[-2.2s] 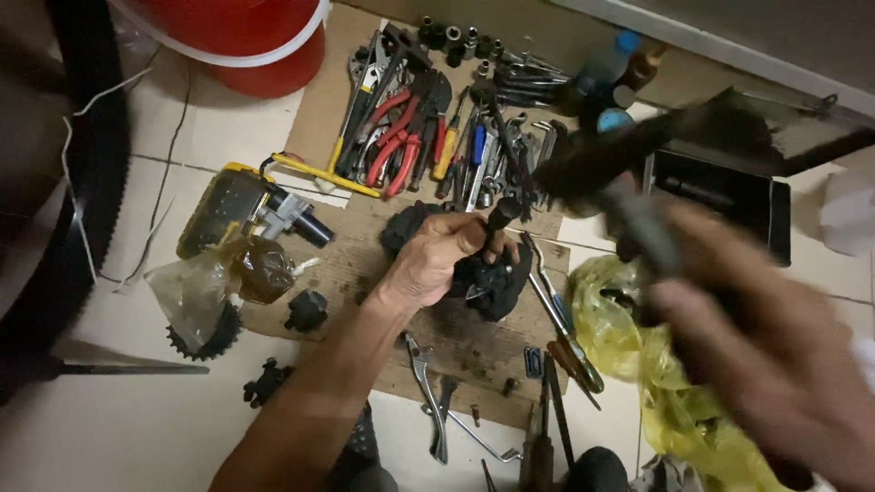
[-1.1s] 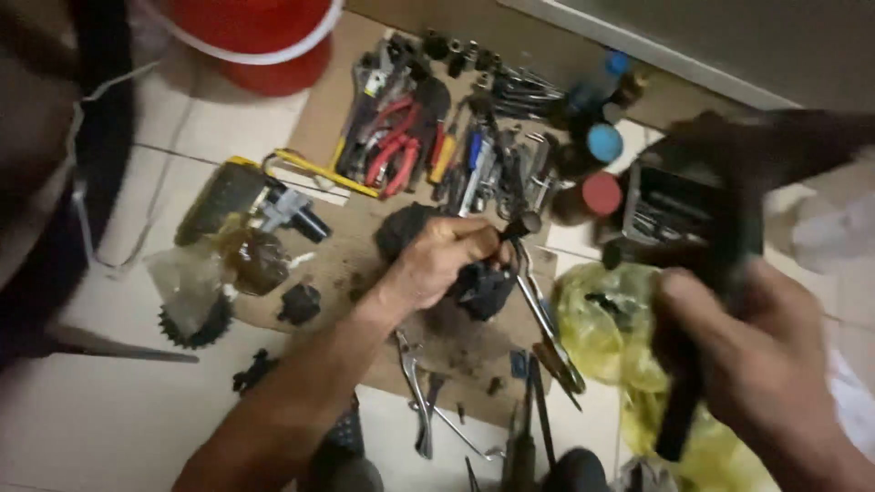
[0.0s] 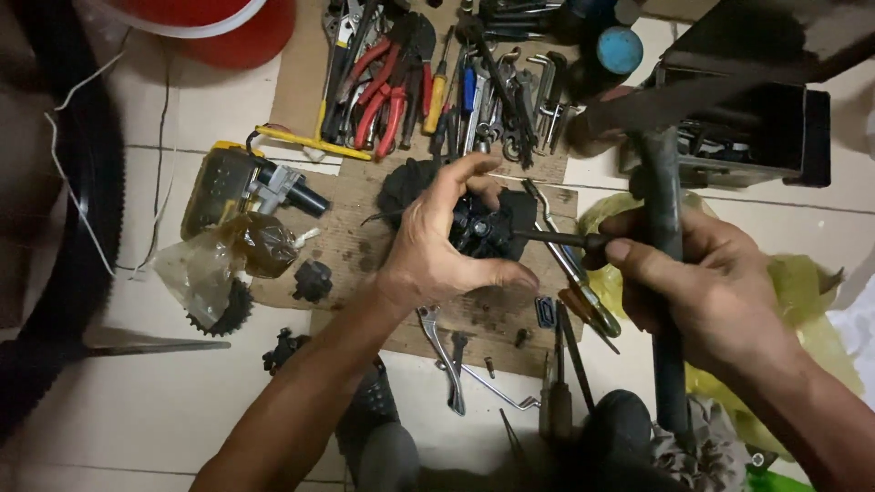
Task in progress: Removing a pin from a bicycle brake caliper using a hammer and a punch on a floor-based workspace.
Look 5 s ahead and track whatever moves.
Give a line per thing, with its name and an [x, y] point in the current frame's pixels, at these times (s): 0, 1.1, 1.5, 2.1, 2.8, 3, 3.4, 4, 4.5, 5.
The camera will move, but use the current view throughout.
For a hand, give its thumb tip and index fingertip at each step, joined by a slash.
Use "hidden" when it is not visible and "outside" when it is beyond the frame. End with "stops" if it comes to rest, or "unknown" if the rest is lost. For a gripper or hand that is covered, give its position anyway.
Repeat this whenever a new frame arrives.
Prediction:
hammer with dark handle: [662, 212] [659, 218] [659, 217] [660, 219] [610, 284] [559, 321] [535, 340] [531, 338] [612, 320] [612, 320]
dark steel punch: [563, 239] [563, 239] [566, 239] [571, 235] [547, 293] hidden hidden hidden hidden [530, 332]
black brake caliper assembly: [474, 227] [455, 228] [456, 229] [450, 223] [441, 252] [435, 257] [484, 245] [520, 241] [501, 246] [535, 253]
left hand: [526, 283]/[491, 158] [509, 284]/[457, 166] [510, 269]/[472, 218] [503, 252]/[459, 226] [395, 171]/[464, 204] [394, 165]/[468, 212] [481, 189]/[519, 187] [541, 215]/[538, 165] [490, 198]/[506, 166] [555, 243]/[543, 188]
right hand: [611, 250]/[604, 235] [600, 270]/[599, 239] [599, 267]/[603, 242] [603, 261]/[609, 244] [564, 312]/[572, 306] [534, 346]/[537, 318] [511, 354]/[520, 347] [509, 350]/[514, 341] [522, 326]/[534, 297] [555, 278]/[559, 251]

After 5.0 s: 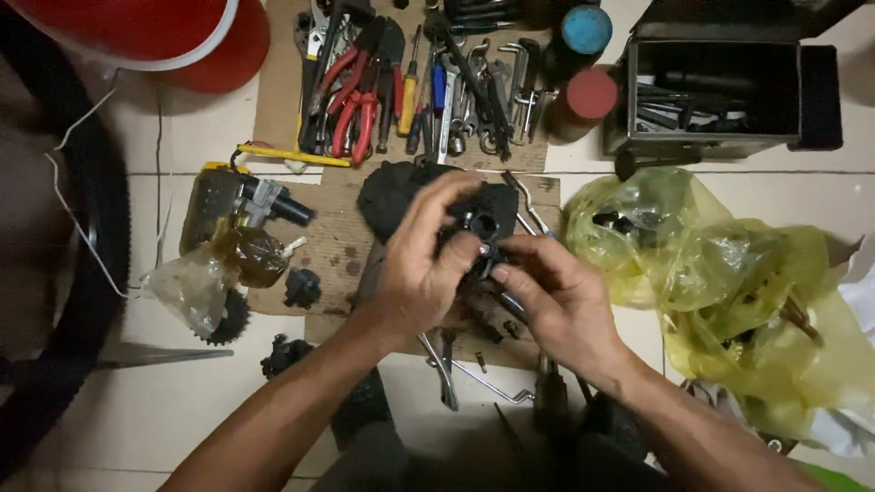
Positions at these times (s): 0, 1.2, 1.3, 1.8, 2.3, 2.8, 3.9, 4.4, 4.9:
dark steel punch: [484, 324] [484, 324] [484, 324] [484, 324] [484, 324] [484, 324] [484, 324] [483, 322] [504, 289]
black brake caliper assembly: [473, 246] [484, 246] [485, 247] [483, 247] [485, 247] [490, 246] [441, 253] [417, 238] [416, 239]
left hand: [468, 235]/[469, 181] [491, 275]/[491, 206] [493, 269]/[491, 201] [492, 264]/[484, 205] [491, 269]/[484, 212] [479, 263]/[474, 210] [466, 291]/[440, 235] [445, 266]/[414, 197] [454, 258]/[431, 198]
right hand: [495, 269]/[497, 241] [512, 269]/[499, 265] [517, 268]/[502, 266] [514, 269]/[500, 264] [520, 273]/[506, 262] [523, 264]/[516, 247] [518, 267]/[515, 230] [494, 346]/[502, 333] [526, 302]/[533, 285]

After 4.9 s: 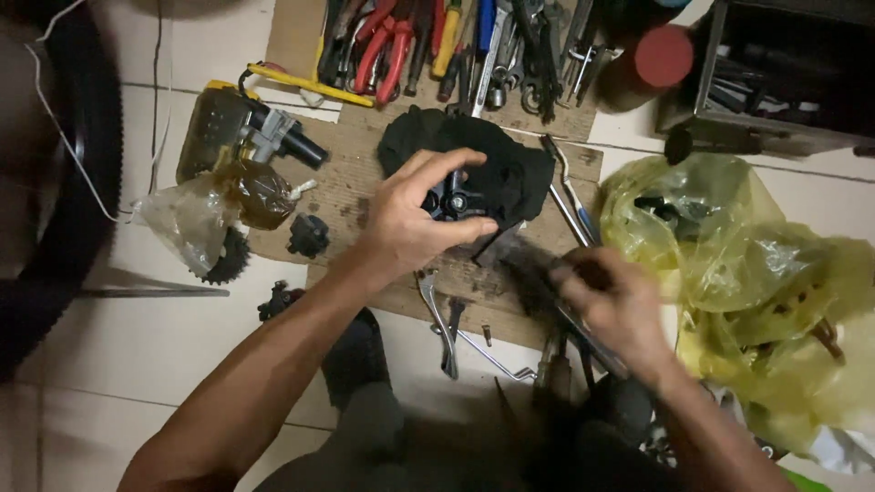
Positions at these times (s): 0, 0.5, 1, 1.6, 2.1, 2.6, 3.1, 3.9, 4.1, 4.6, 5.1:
dark steel punch: [536, 267] [516, 197] [492, 201] [494, 200] [502, 198] [412, 134] [399, 141] [412, 121] [412, 119] [411, 125] [410, 114]
black brake caliper assembly: [453, 200] [460, 203] [461, 206] [463, 201] [470, 202] [425, 156] [423, 161] [427, 162] [428, 163] hidden hidden
left hand: [491, 227]/[477, 155] [497, 231]/[492, 171] [498, 232]/[500, 176] [505, 227]/[508, 199] [506, 236]/[504, 188] [463, 174]/[427, 115] [454, 171]/[423, 133] [461, 154]/[451, 125] [461, 154]/[455, 123] [454, 151]/[456, 124] [453, 148]/[457, 120]
right hand: [556, 283]/[566, 266] [554, 206]/[576, 176] [525, 209]/[542, 184] [527, 213]/[545, 186] [529, 207]/[540, 179] [450, 151]/[444, 125] [436, 162]/[428, 136] [434, 118]/[429, 83] [439, 117]/[434, 77] [443, 125]/[442, 87] [433, 119]/[434, 77]

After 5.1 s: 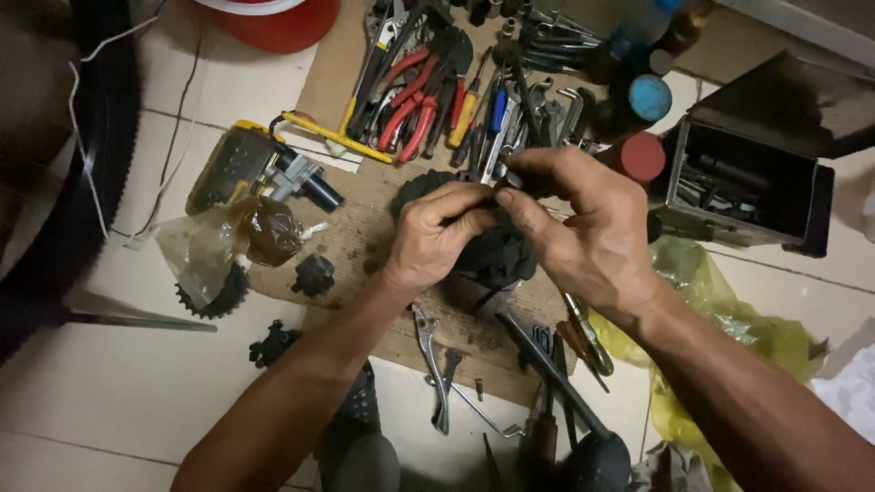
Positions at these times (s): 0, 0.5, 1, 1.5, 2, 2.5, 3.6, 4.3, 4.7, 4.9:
hammer with dark handle: [533, 353] [533, 353] [532, 349] [555, 368] [731, 220] [689, 239] [643, 200] [647, 215] [631, 227] [617, 232]
dark steel punch: [500, 189] [501, 186] [487, 188] [494, 182] [508, 189] [502, 203] [552, 243] [572, 260] [560, 266] [554, 264]
black brake caliper assembly: hidden hidden hidden hidden hidden hidden [538, 272] [595, 284] [564, 286] [555, 281]
left hand: [491, 213]/[496, 190] [488, 210]/[492, 191] [485, 210]/[491, 193] [491, 210]/[494, 194] [502, 207]/[509, 194] [510, 207]/[501, 208] [491, 215]/[530, 237] [515, 221]/[552, 238] [531, 281]/[546, 259] [534, 270]/[545, 257]
right hand: [508, 193]/[509, 160] [501, 202]/[516, 150] [533, 360]/[541, 331] [546, 349]/[559, 330] [717, 317]/[752, 215] [709, 293]/[723, 245] [599, 241]/[587, 234] [600, 286]/[596, 274] [586, 291]/[584, 278] [581, 292]/[579, 263]

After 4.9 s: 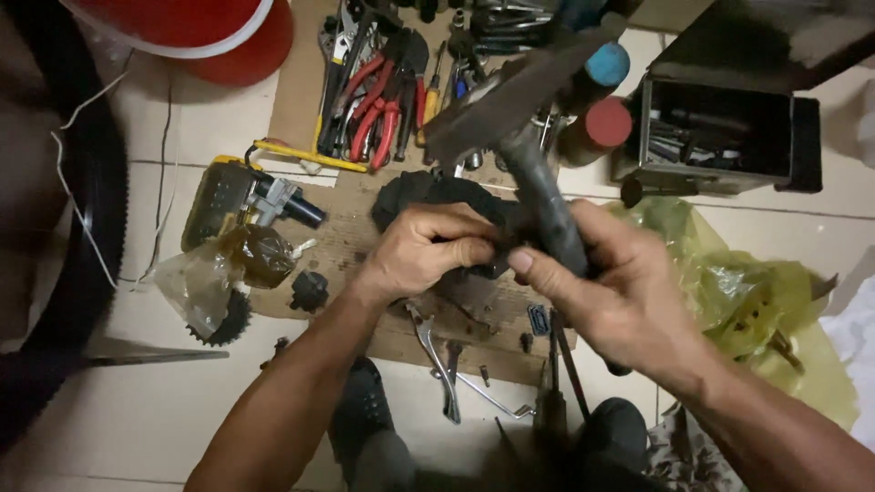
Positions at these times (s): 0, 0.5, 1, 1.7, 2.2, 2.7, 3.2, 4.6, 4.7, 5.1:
hammer with dark handle: [544, 205] [663, 253] [776, 225] [652, 231] [653, 225] [642, 256] [641, 179] [598, 203] [598, 203] [592, 207]
dark steel punch: [503, 243] [490, 217] [482, 182] [460, 167] [457, 198] [470, 227] [493, 201] [525, 254] stops
black brake caliper assembly: [445, 261] [422, 254] [422, 254] [422, 254] [422, 254] [422, 254] [422, 254] [468, 260] [468, 259] [445, 256]
left hand: [492, 252]/[503, 238] [470, 225]/[476, 212] [461, 201]/[472, 190] [448, 187]/[470, 194] [449, 201]/[463, 213] [452, 222]/[468, 208] [476, 220]/[487, 228] [470, 213]/[516, 216] [467, 211]/[515, 218] [488, 240]/[516, 238]
right hand: [521, 266]/[519, 239] [652, 320]/[668, 248] [768, 302]/[794, 230] [656, 289]/[671, 202] [660, 301]/[681, 204] [662, 301]/[667, 229] [600, 217]/[580, 217] [562, 244]/[562, 252] [563, 243]/[562, 250] [557, 253]/[556, 255]

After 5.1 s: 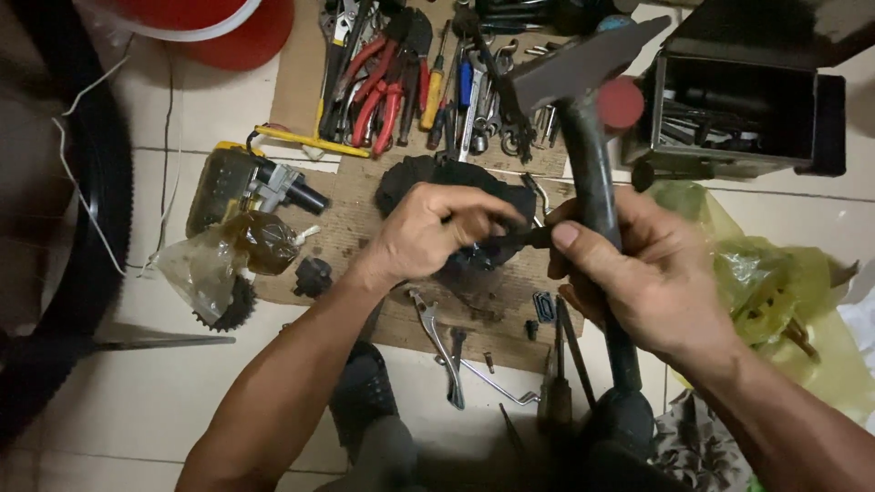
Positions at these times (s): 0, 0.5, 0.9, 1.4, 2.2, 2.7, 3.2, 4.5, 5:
hammer with dark handle: [595, 184] [579, 179] [612, 249] [771, 209] [504, 324] [528, 346] stops
dark steel punch: [526, 238] [526, 226] [486, 203] [485, 199] [478, 174] [531, 223] [562, 271] hidden hidden
black brake caliper assembly: [472, 254] [472, 254] [472, 254] [472, 254] [472, 254] [472, 254] [472, 254] [508, 244] [506, 252]
left hand: [487, 222]/[519, 221] [503, 242]/[510, 219] [472, 215]/[477, 198] [473, 207]/[479, 187] [462, 192]/[486, 196] [512, 246]/[521, 236] [476, 182]/[506, 142] [495, 202]/[503, 154] [486, 201]/[505, 164]
right hand: [560, 235]/[559, 237] [564, 233]/[557, 224] [634, 305]/[632, 237] [761, 218]/[753, 211] [500, 344]/[513, 329] [526, 252]/[529, 204] [564, 238]/[547, 235] [509, 255]/[523, 239] [531, 250]/[526, 235]

